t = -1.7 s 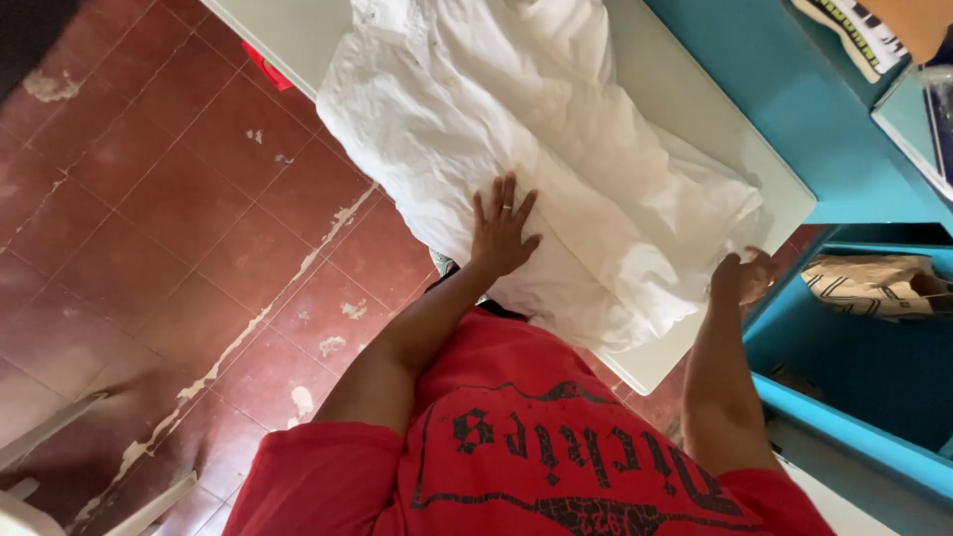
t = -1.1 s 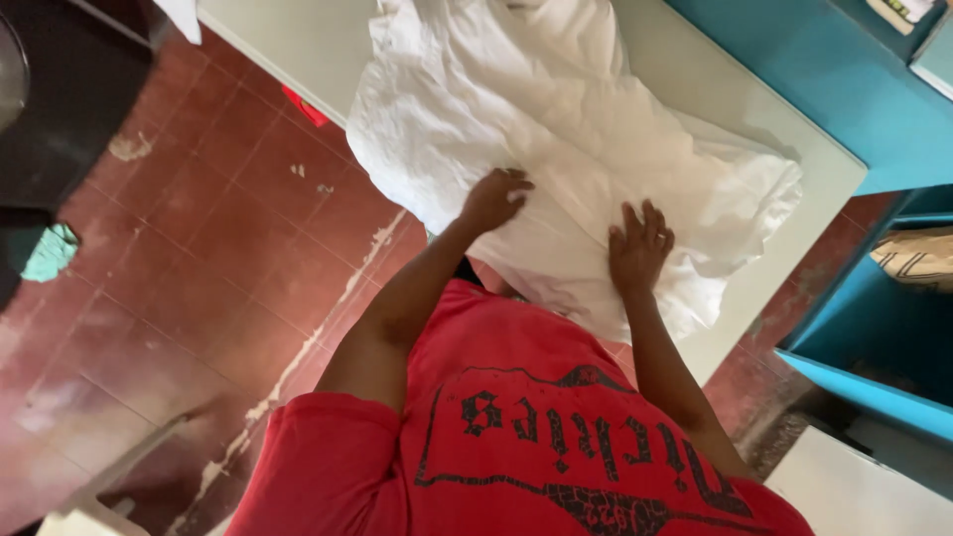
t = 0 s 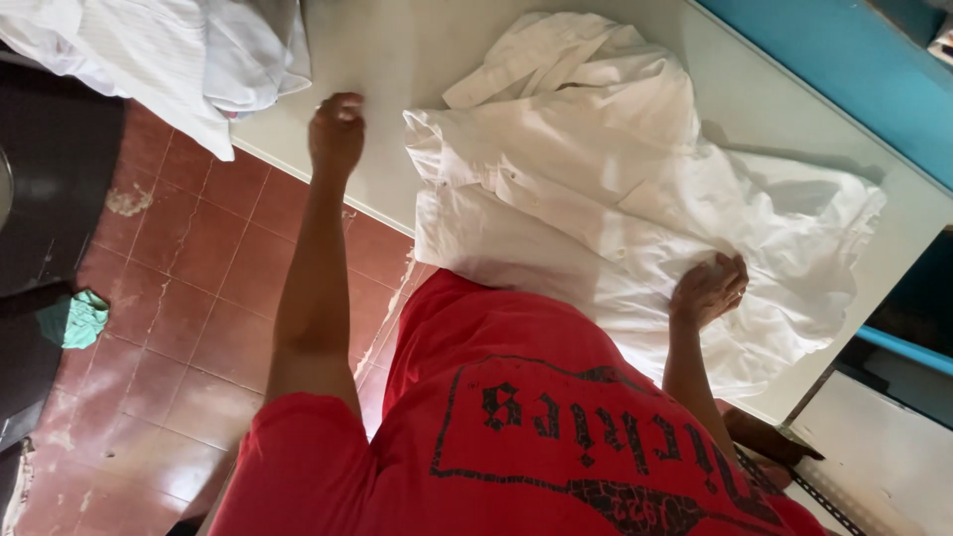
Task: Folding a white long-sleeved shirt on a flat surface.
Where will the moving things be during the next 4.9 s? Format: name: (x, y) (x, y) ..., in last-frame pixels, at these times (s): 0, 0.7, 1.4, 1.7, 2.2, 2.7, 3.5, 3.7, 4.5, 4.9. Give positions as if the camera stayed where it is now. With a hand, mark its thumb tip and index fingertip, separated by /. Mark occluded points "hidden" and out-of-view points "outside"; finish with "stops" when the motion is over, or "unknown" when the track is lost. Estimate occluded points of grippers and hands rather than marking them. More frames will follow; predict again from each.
white long-sleeved shirt: (633, 216) (619, 230) (652, 268) (641, 266) (637, 245) (627, 215) (628, 223) stops
left hand: (352, 127)/(359, 102) (485, 79)/(485, 74) (606, 249)/(621, 235) (382, 148)/(395, 139) (443, 148)/(443, 139) (411, 130)/(431, 132) (410, 119)/(418, 119) (390, 98)/(386, 96) (434, 142)/(450, 112) (441, 142)/(444, 144)
right hand: (705, 268)/(715, 258) (700, 282)/(714, 271) (878, 288)/(903, 299) (780, 248)/(819, 263) (542, 169)/(563, 141) (497, 155)/(486, 144) (466, 155)/(485, 165) (473, 160)/(490, 155) (523, 155)/(526, 136) (514, 107)/(523, 102)

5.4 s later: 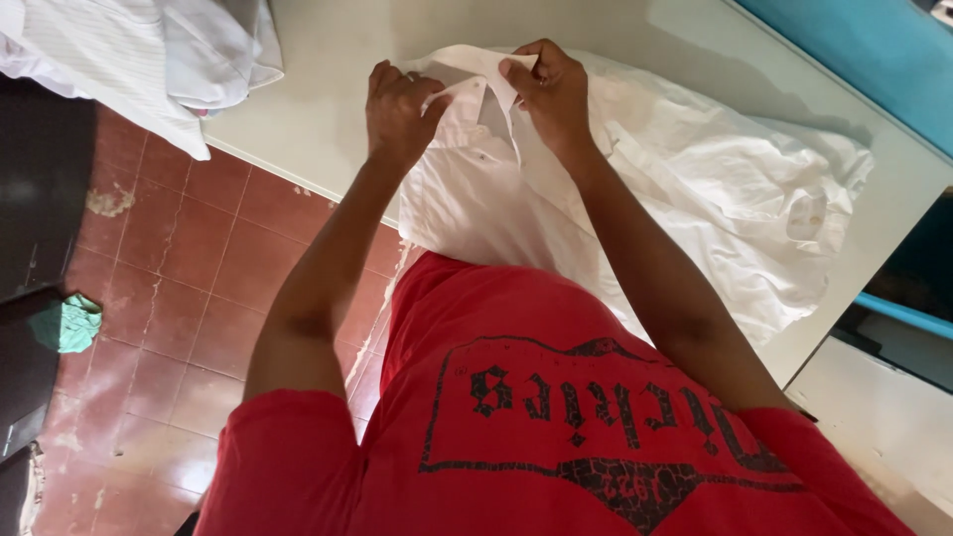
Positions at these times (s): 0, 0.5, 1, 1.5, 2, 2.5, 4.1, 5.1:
white long-sleeved shirt: (633, 191) (618, 204) (620, 198) (610, 199) (562, 183) (565, 173) (573, 167) (566, 165)
left hand: (444, 97)/(437, 90) (377, 72)/(379, 36) (386, 53)/(365, 55) (394, 99)/(374, 93) (449, 80)/(410, 39) (523, 24)/(528, 21) outside outside
right hand: (503, 68)/(511, 63) (475, 160)/(471, 133) (471, 179)/(467, 136) (494, 186)/(499, 144) (731, 189)/(796, 165) (718, 148)/(759, 112) outside (753, 173)/(786, 164)

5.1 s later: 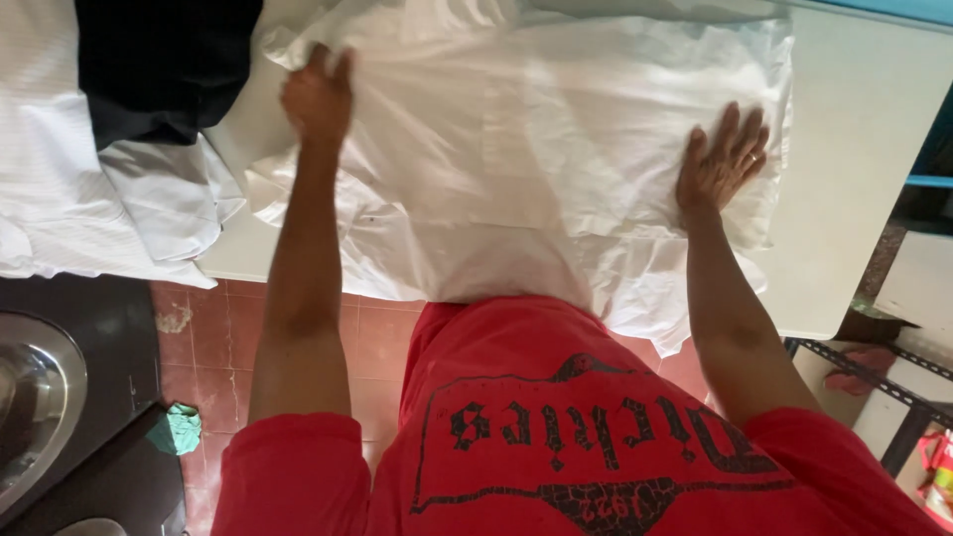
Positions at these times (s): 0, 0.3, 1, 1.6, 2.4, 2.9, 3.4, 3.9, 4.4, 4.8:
white long-sleeved shirt: (521, 171) (514, 163) (506, 147) (519, 146) (520, 143) (526, 143) (508, 135) (518, 136) stops
left hand: (353, 58)/(334, 66) (329, 42)/(309, 56) (503, 188)/(491, 145) (511, 177)/(502, 137) (516, 182)/(505, 139) (515, 183)/(505, 138) (516, 171)/(505, 128) (512, 162)/(502, 120) (510, 153)/(496, 109) (479, 164)/(458, 134)
right hand: (696, 128)/(736, 103) (692, 124)/(732, 93) (776, 209)/(755, 234) (729, 211)/(732, 196) (746, 142)/(751, 142) (786, 112)/(796, 107) (737, 258)/(725, 277) (679, 261)/(696, 274) (777, 279)/(760, 284) (775, 252)/(748, 262)

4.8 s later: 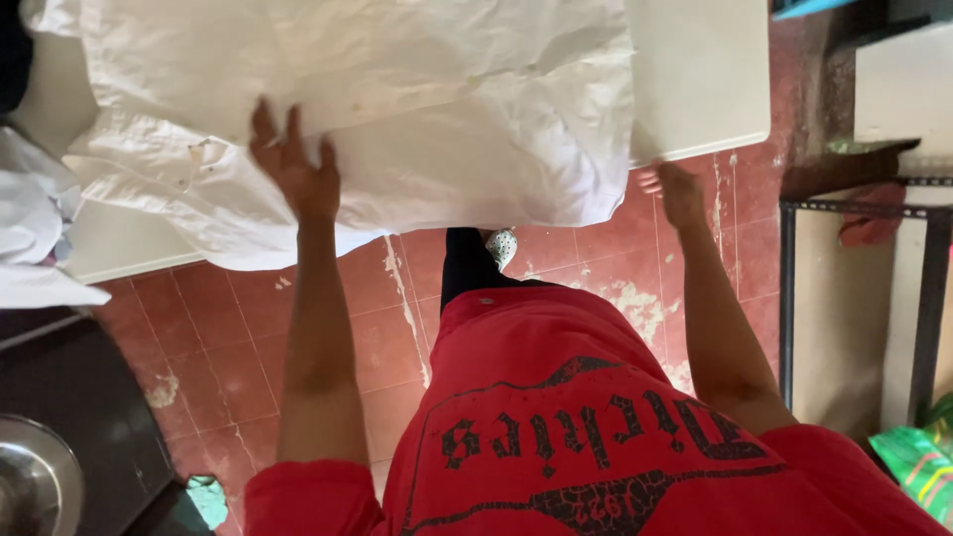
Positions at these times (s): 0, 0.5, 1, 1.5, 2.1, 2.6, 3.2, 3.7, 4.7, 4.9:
white long-sleeved shirt: (365, 89) (376, 78) (387, 83) (403, 92) (417, 86) (416, 88) (419, 84) (419, 87) (412, 88) (409, 91)
left hand: (326, 133)/(293, 106) (191, 204)/(175, 215) (198, 189)/(193, 199) (191, 189)/(178, 196) (190, 186)/(189, 204) (191, 187)/(187, 202) (311, 139)/(275, 114) (360, 139)/(322, 104) stops
right hand: (662, 159)/(643, 176) (647, 105)/(639, 88) (633, 133)/(632, 122) (655, 105)/(645, 97) (698, 107)/(690, 93) (697, 123)/(710, 114) (661, 164)/(656, 176) (627, 175)/(630, 174) (625, 176)/(638, 179) (679, 170)/(690, 168)

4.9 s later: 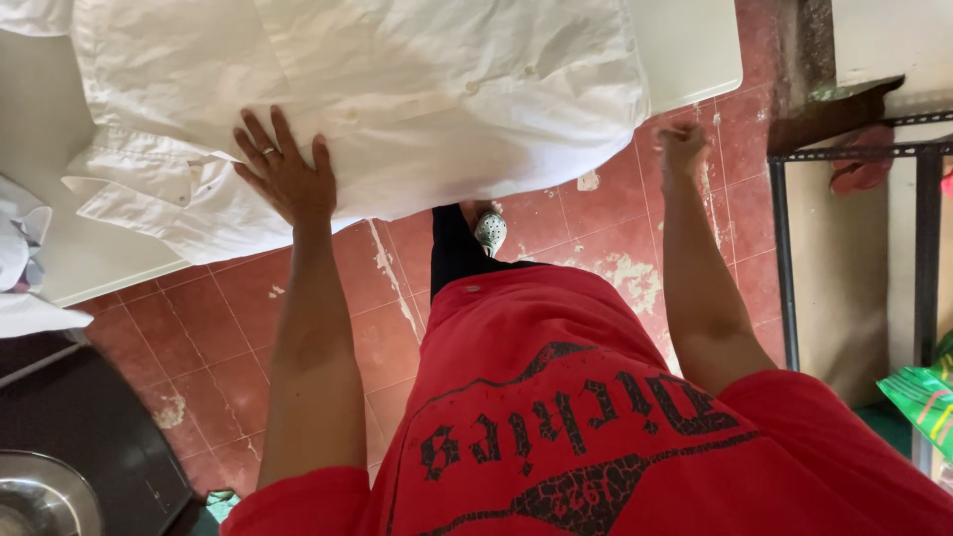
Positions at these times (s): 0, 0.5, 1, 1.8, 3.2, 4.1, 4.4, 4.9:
white long-sleeved shirt: (365, 82) (368, 80) (364, 83) (364, 79) (368, 95) (402, 181) (415, 182) (425, 170)
left hand: (321, 138)/(273, 108) (324, 138)/(278, 108) (325, 143)/(278, 114) (324, 143)/(277, 112) (285, 178)/(239, 157) (294, 192)/(245, 162) (241, 164)/(203, 159) outside/(221, 0)
right hand: (657, 128)/(668, 124) (639, 66)/(651, 62) (614, 45)/(605, 53) (619, 46)/(612, 51) (534, 80)/(557, 30) (509, 147)/(520, 113) (617, 92)/(642, 74) outside

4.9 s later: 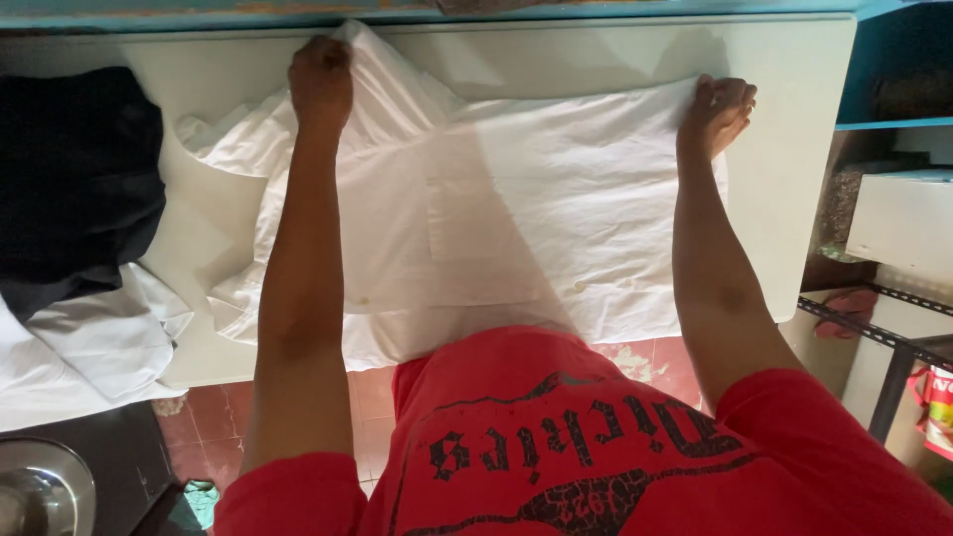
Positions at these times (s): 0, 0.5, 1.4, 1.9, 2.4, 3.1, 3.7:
white long-sleeved shirt: (484, 223) (486, 218) (488, 210) (486, 214) (475, 207) (507, 208) (520, 216)
left hand: (346, 55)/(349, 63) (411, 59)/(410, 44) (541, 188)/(545, 141) (506, 187)/(497, 143) (278, 194)/(222, 185) (368, 190)/(323, 161) (301, 218)/(293, 231)
right hand: (708, 81)/(709, 93) (713, 76)/(723, 82) (659, 148)/(686, 117) (642, 170)/(663, 147) (651, 162)/(687, 138) (697, 159)/(730, 136) (733, 145)/(767, 148)

